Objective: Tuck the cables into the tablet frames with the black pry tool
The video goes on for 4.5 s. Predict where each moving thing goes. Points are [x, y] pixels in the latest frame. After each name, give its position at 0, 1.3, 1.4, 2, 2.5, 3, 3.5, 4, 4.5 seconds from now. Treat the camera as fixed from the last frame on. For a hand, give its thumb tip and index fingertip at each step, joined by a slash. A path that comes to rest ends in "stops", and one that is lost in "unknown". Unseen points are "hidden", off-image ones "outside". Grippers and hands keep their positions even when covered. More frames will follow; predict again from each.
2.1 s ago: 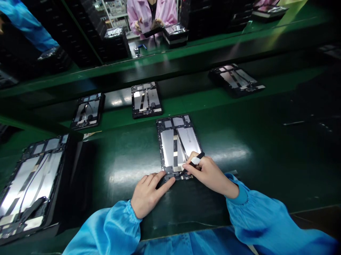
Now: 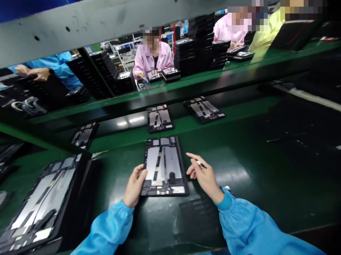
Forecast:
black pry tool with white band: [200, 164] [176, 196] [175, 196] [174, 197] [174, 199] [175, 197] [191, 200] [197, 196] [186, 203]
right hand: [192, 160]/[186, 155] [176, 194]/[162, 190] [180, 196]/[162, 189] [180, 196]/[161, 187] [180, 197]/[161, 189] [173, 193]/[164, 187] [180, 198]/[175, 195] [186, 195]/[181, 193] [177, 203]/[173, 201]

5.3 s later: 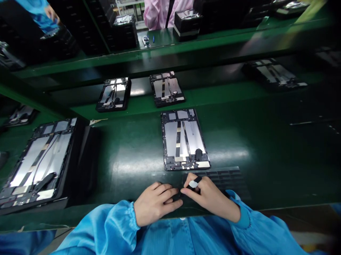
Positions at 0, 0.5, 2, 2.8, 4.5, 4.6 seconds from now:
black pry tool with white band: [193, 183] [188, 150] [193, 151] [196, 151] [203, 143] [205, 143]
open tablet frame: [184, 139] [182, 139] [181, 137] [182, 135] [177, 76] [177, 76]
open tablet frame: [167, 88] [167, 88] [167, 88] [167, 88] [121, 92] [124, 94]
left hand: [173, 199]/[184, 200] [166, 177]/[171, 173] [163, 172]/[172, 169] [163, 172]/[173, 166] [108, 94]/[103, 94] unknown
right hand: [182, 188]/[185, 193] [176, 155]/[182, 158] [183, 152]/[186, 158] [185, 153]/[187, 159] [194, 141]/[188, 137] [196, 139]/[190, 135]

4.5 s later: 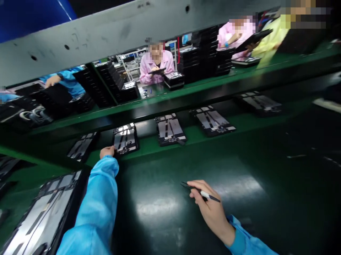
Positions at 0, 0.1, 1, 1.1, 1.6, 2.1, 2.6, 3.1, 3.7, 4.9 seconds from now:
black pry tool with white band: [202, 193] [204, 193] [226, 203] [233, 203] [191, 223] [191, 226] [188, 231] [201, 231] [203, 232] [203, 226]
open tablet frame: [125, 138] [128, 141] [185, 193] [184, 194] [181, 193] [181, 191] [182, 190] [178, 188] [179, 187] [181, 186]
right hand: [193, 190]/[187, 186] [194, 188]/[187, 183] [216, 202]/[211, 188] [217, 202]/[213, 186] [180, 219]/[172, 214] [181, 223]/[172, 216] [185, 224]/[170, 215] [186, 225]/[176, 216] [190, 227]/[189, 230] [189, 224]/[188, 224]

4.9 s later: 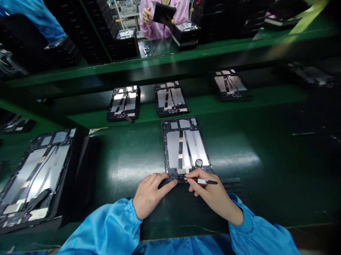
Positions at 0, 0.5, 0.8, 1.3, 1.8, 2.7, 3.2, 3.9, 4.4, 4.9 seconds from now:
black pry tool with white band: [200, 181] [209, 179] [200, 188] [202, 191] [208, 186] [202, 189] [188, 160] [188, 161] [199, 166] [200, 165]
left hand: [165, 185]/[176, 180] [164, 185]/[175, 180] [165, 185]/[173, 181] [165, 186]/[173, 182] [177, 207]/[186, 200] [181, 222]/[187, 212] [168, 187]/[171, 183] [167, 188]/[172, 183] [164, 189]/[174, 181] [164, 187]/[176, 180]
right hand: [188, 179]/[186, 180] [195, 175]/[194, 180] [189, 186]/[183, 184] [188, 187]/[182, 186] [191, 186]/[189, 184] [190, 192]/[193, 197] [177, 164]/[181, 167] [177, 165]/[181, 168] [189, 167]/[192, 172] [189, 166]/[192, 172]

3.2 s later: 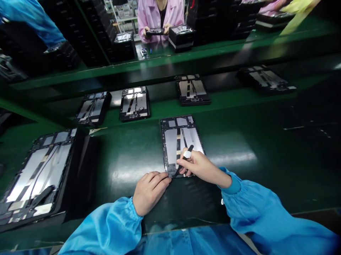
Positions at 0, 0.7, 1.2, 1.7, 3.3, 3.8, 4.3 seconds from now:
black pry tool with white band: [186, 156] [186, 157] [197, 161] [197, 160] [243, 170] [213, 144] [202, 127]
open tablet frame: [182, 145] [181, 144] [181, 144] [182, 143] [215, 120] [217, 120] [210, 108]
open tablet frame: [134, 103] [134, 103] [134, 103] [134, 103] [134, 103] [92, 103] [94, 96]
left hand: [167, 183]/[171, 178] [166, 184]/[171, 179] [164, 184]/[173, 177] [164, 183]/[175, 176] [217, 151]/[222, 145] [93, 107]/[86, 108] [86, 102]/[86, 105]
right hand: [175, 160]/[179, 163] [176, 161]/[179, 164] [187, 162]/[190, 167] [187, 162]/[190, 167] [230, 163]/[221, 151] [204, 147]/[203, 138] [197, 129]/[195, 119]

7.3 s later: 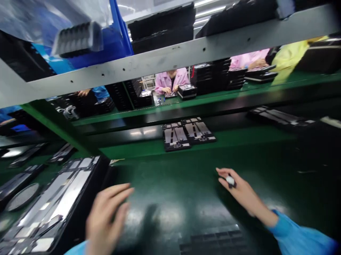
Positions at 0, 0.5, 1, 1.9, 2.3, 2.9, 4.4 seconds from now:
black pry tool with white band: [230, 181] [215, 141] [213, 137] [221, 219] [201, 213] [199, 213] [219, 219]
open tablet frame: [199, 130] [199, 130] [200, 126] [194, 181] [194, 178] stops
left hand: [148, 194]/[142, 184] [176, 152]/[177, 148] [183, 140]/[178, 134] [184, 211]/[184, 203] [186, 209]/[187, 212] [184, 215]/[187, 213] [178, 218]/[189, 212]
right hand: [219, 180]/[217, 173] [212, 140]/[213, 135] [207, 133]/[209, 131] [209, 212]/[202, 203] [192, 209]/[186, 204] [194, 210]/[186, 203] [205, 212]/[204, 216]

